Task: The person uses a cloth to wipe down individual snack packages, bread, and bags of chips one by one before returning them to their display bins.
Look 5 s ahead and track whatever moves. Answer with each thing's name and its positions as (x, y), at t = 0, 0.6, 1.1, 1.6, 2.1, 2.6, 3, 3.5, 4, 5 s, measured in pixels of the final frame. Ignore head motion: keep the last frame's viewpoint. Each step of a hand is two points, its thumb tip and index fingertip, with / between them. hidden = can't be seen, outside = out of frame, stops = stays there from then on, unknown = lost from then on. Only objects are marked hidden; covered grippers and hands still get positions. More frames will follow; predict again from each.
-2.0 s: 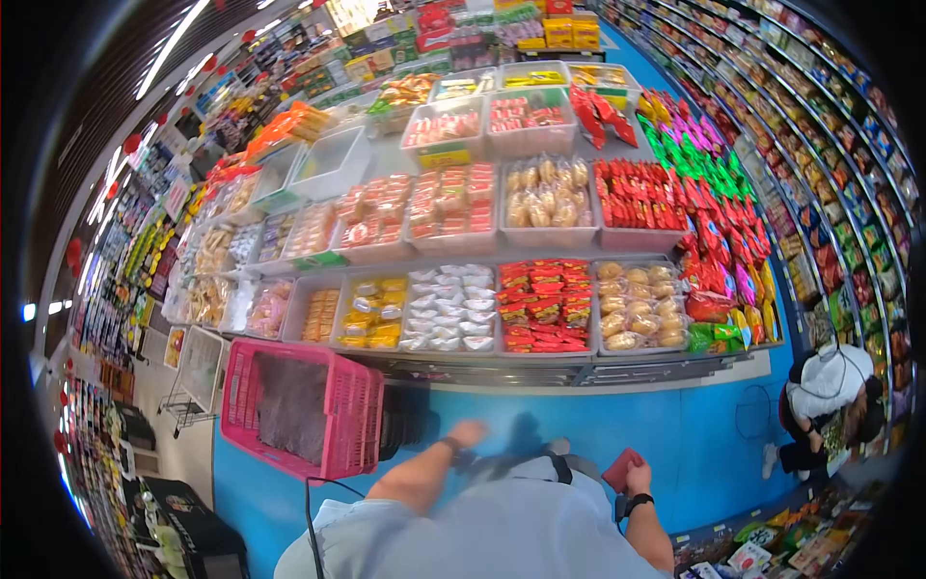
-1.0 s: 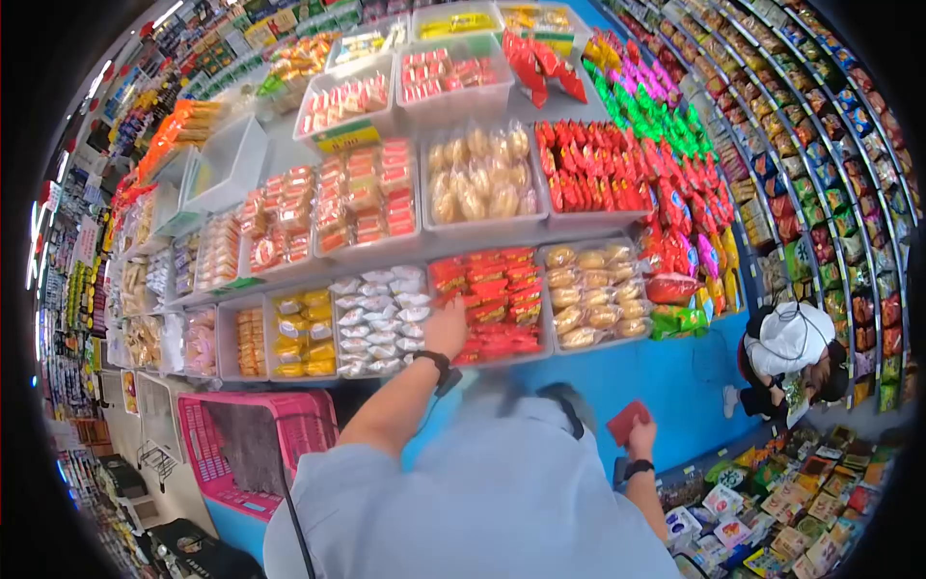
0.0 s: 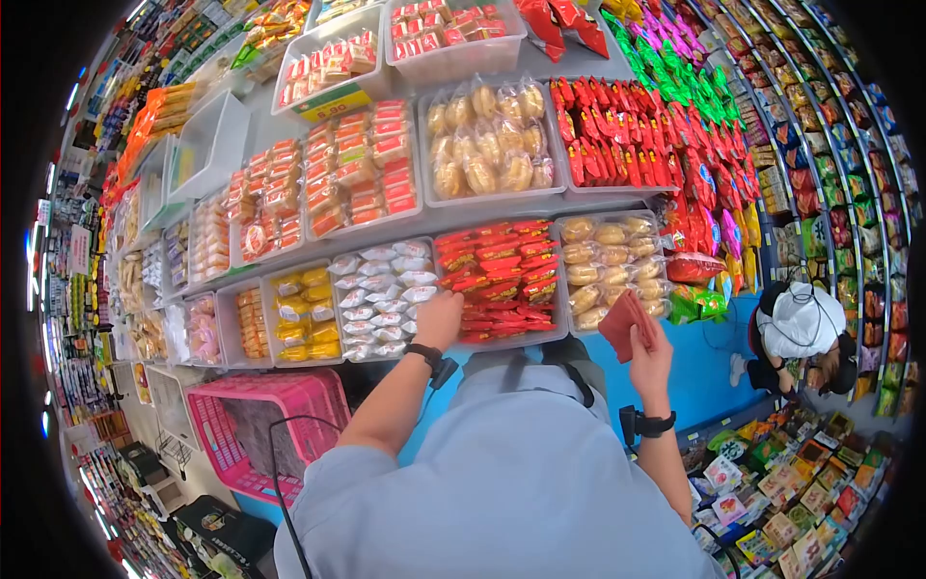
dark red cloth: (625, 324) (587, 304) (582, 310) (613, 332) (692, 345) (741, 371) (737, 365) (754, 352) (752, 352) (752, 376)
red snack packet: (472, 310) (551, 307) (556, 308) (580, 336) (660, 351) (711, 371) (701, 370) (730, 355) (730, 352) (737, 366)
left hand: (460, 313)/(454, 305) (547, 301)/(555, 297) (560, 315)/(578, 296) (576, 330)/(598, 318) (657, 344)/(669, 328) (712, 369)/(719, 352) (703, 365)/(709, 342) (724, 357)/(719, 326) (730, 367)/(721, 339) (743, 380)/(742, 347)
right hand: (634, 326)/(636, 315) (578, 331)/(594, 318) (568, 338)/(593, 287) (606, 366)/(611, 330) (672, 386)/(696, 344) (714, 404)/(758, 350) (710, 401)/(743, 354) (769, 344)/(750, 310) (750, 352)/(749, 324) (765, 354)/(745, 341)

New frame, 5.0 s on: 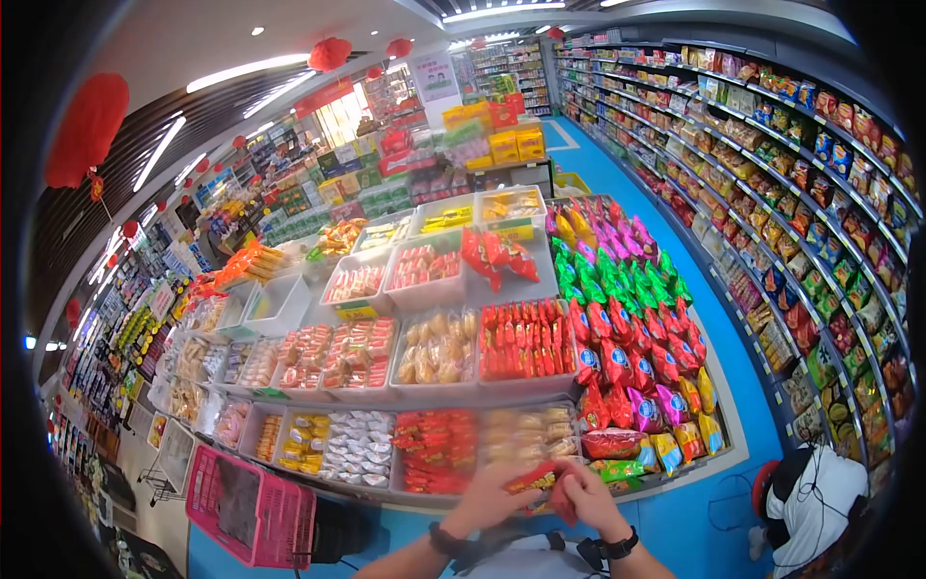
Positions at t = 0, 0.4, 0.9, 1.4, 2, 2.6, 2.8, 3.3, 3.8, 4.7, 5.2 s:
dark red cloth: (564, 495) (552, 499) (567, 483) (560, 484) (560, 484) (563, 493) (564, 489) (587, 482) (596, 493) (604, 488) (652, 504)
red snack packet: (532, 481) (533, 481) (525, 471) (544, 467) (543, 475) (533, 509) (527, 509) (416, 469) (417, 455) hidden hidden
left hand: (538, 492)/(539, 465) (530, 484)/(527, 463) (526, 478)/(510, 448) (529, 481)/(526, 456) (532, 479)/(543, 481) (534, 505)/(545, 502) (521, 502)/(531, 501) (421, 474)/(408, 467) (423, 457)/(398, 448) (483, 478)/(483, 471) (522, 486)/(522, 481)
right hand: (568, 471)/(552, 464) (547, 490)/(541, 466) (584, 468)/(562, 464) (567, 473)/(553, 449) (550, 495)/(567, 453) (553, 496)/(556, 485) (553, 490)/(560, 480) (581, 478)/(585, 473) (590, 490)/(597, 483) (606, 479)/(609, 471) (676, 478)/(646, 474)

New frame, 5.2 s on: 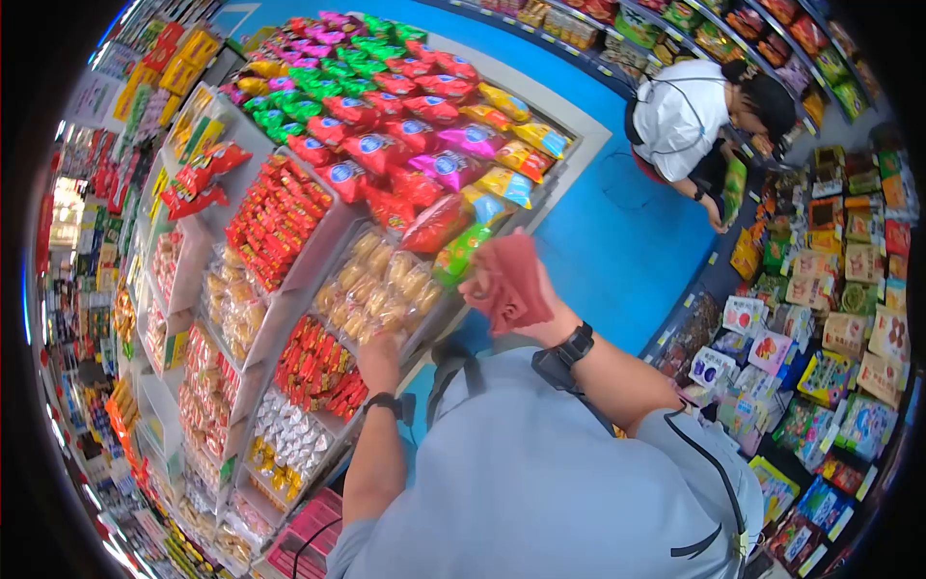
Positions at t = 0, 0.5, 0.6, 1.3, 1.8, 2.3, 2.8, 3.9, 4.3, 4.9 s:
dark red cloth: (512, 282) (442, 301) (434, 311) (411, 333) (431, 318) (430, 341) (418, 329) (409, 274) (402, 316) (385, 305)
bread bun in clear wrapper: (382, 334) (370, 314) (408, 308) (377, 326) (386, 338) (387, 327) (378, 308) (365, 322) (367, 313) (382, 329)
left hand: (394, 344)/(390, 339) (329, 325)/(336, 329) (360, 331)/(355, 329) (374, 356)/(349, 333) (398, 362)/(357, 331) (403, 354)/(354, 321) (390, 343)/(343, 305) (365, 362)/(328, 328) (338, 346)/(318, 324) (396, 354)/(358, 321)
right hand: (518, 232)/(472, 256) (459, 254)/(419, 271) (431, 260)/(389, 277) (397, 292)/(368, 288) (412, 322)/(403, 293) (416, 343)/(402, 320) (402, 321)/(386, 299) (411, 272)/(400, 252) (391, 304)/(390, 296) (381, 308)/(371, 294)

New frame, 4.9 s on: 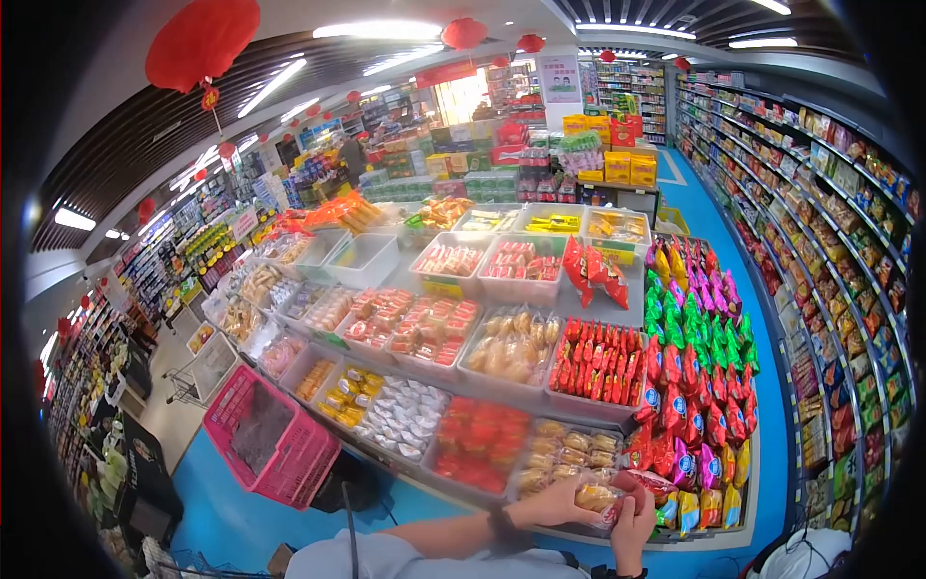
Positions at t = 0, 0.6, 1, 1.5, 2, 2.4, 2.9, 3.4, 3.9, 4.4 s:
dark red cloth: (631, 496) (599, 508) (599, 512) (635, 528) (632, 527) (637, 528) (638, 532) (636, 533) (673, 528) outside
bread bun in clear wrapper: (596, 498) (580, 511) (570, 518) (536, 477) (533, 492) stops
left hand: (600, 518)/(603, 482) (583, 523)/(596, 495) (581, 528)/(585, 509) (529, 473)/(532, 463) (518, 489)/(523, 478) (532, 492)/(530, 480) (522, 482)/(516, 487) (530, 488)/(526, 474) (541, 517)/(543, 505) (486, 520)/(485, 520)
right hand: (630, 496)/(631, 484) (603, 503)/(599, 486) (593, 519)/(599, 492) (644, 519)/(644, 512) (645, 513)/(640, 507) (650, 515)/(644, 508) (652, 518)/(646, 512) (648, 520)/(644, 514) (699, 516)/(688, 511) outside

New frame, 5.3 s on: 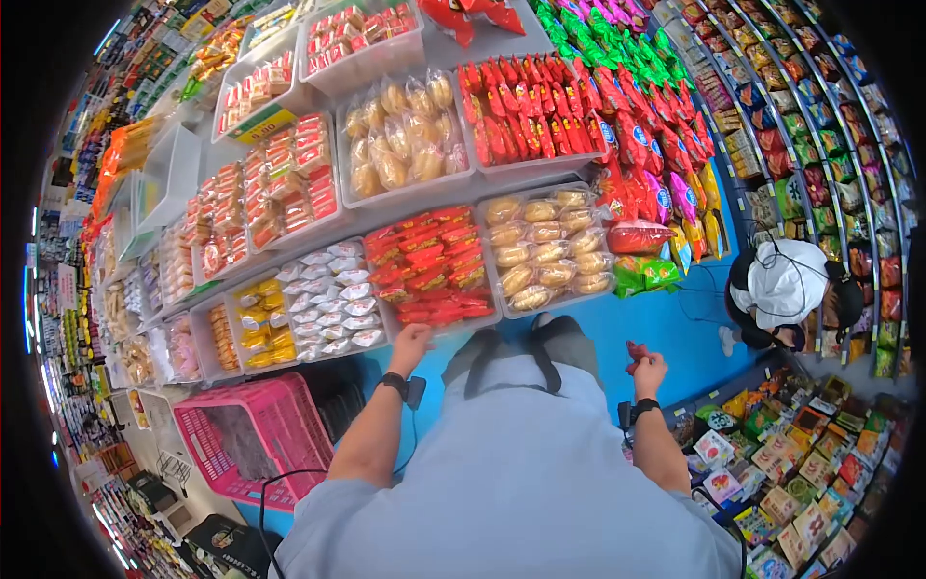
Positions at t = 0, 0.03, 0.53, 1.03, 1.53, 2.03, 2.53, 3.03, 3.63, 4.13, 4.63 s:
dark red cloth: (635, 356) (636, 356) (611, 335) (606, 382) (603, 395) (640, 300) (576, 258) (473, 258) (489, 245) (439, 268) (446, 265)
round bread bun in clear wrapper: (391, 172) (391, 172) (391, 172) (391, 172) (391, 167) (439, 237) (508, 264) (479, 228) (479, 259) hidden hidden
left hand: (429, 330)/(430, 327) (426, 330)/(428, 326) (446, 315)/(444, 307) (406, 191)/(396, 191) (410, 177)/(407, 178) (409, 246)/(418, 254) (458, 276)/(462, 282) (435, 268)/(439, 277) (460, 266)/(465, 272) (434, 265)/(466, 243) (436, 279)/(443, 282)
right hand: (646, 357)/(650, 355) (647, 358)/(651, 355) (632, 329)/(630, 327) (628, 374)/(625, 373) (624, 391)/(623, 390) (639, 314)/(647, 309) (597, 266)/(606, 251) (487, 304)/(493, 299) (475, 283)/(493, 231) (449, 300)/(436, 267) (458, 295)/(453, 239)

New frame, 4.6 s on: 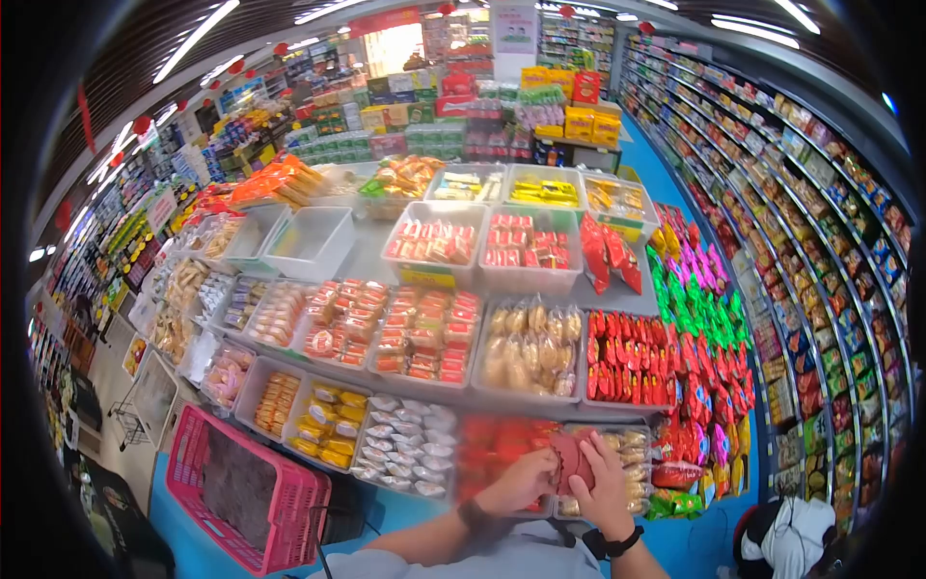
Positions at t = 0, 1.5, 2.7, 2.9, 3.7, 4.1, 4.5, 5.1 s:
dark red cloth: (573, 459) (629, 472) (634, 488) (634, 488) (625, 499) (632, 494) (644, 492) (642, 491)
round bread bun in clear wrapper: hidden (592, 471) (613, 467) (606, 466) (597, 468) (600, 477) (598, 475) (620, 490)
left hand: (554, 466)/(558, 469) (568, 460)/(567, 461) (584, 467)/(588, 459) (590, 488)/(586, 457) (596, 488)/(590, 449) (601, 499)/(598, 466) (596, 494)/(593, 460) (619, 512)/(620, 465)
right hand: (571, 480)/(585, 444) (620, 477)/(623, 468) (629, 487)/(624, 478) (623, 489)/(630, 473) (618, 502)/(626, 481) (628, 491)/(625, 484) (649, 489)/(647, 474) (645, 495)/(635, 478)

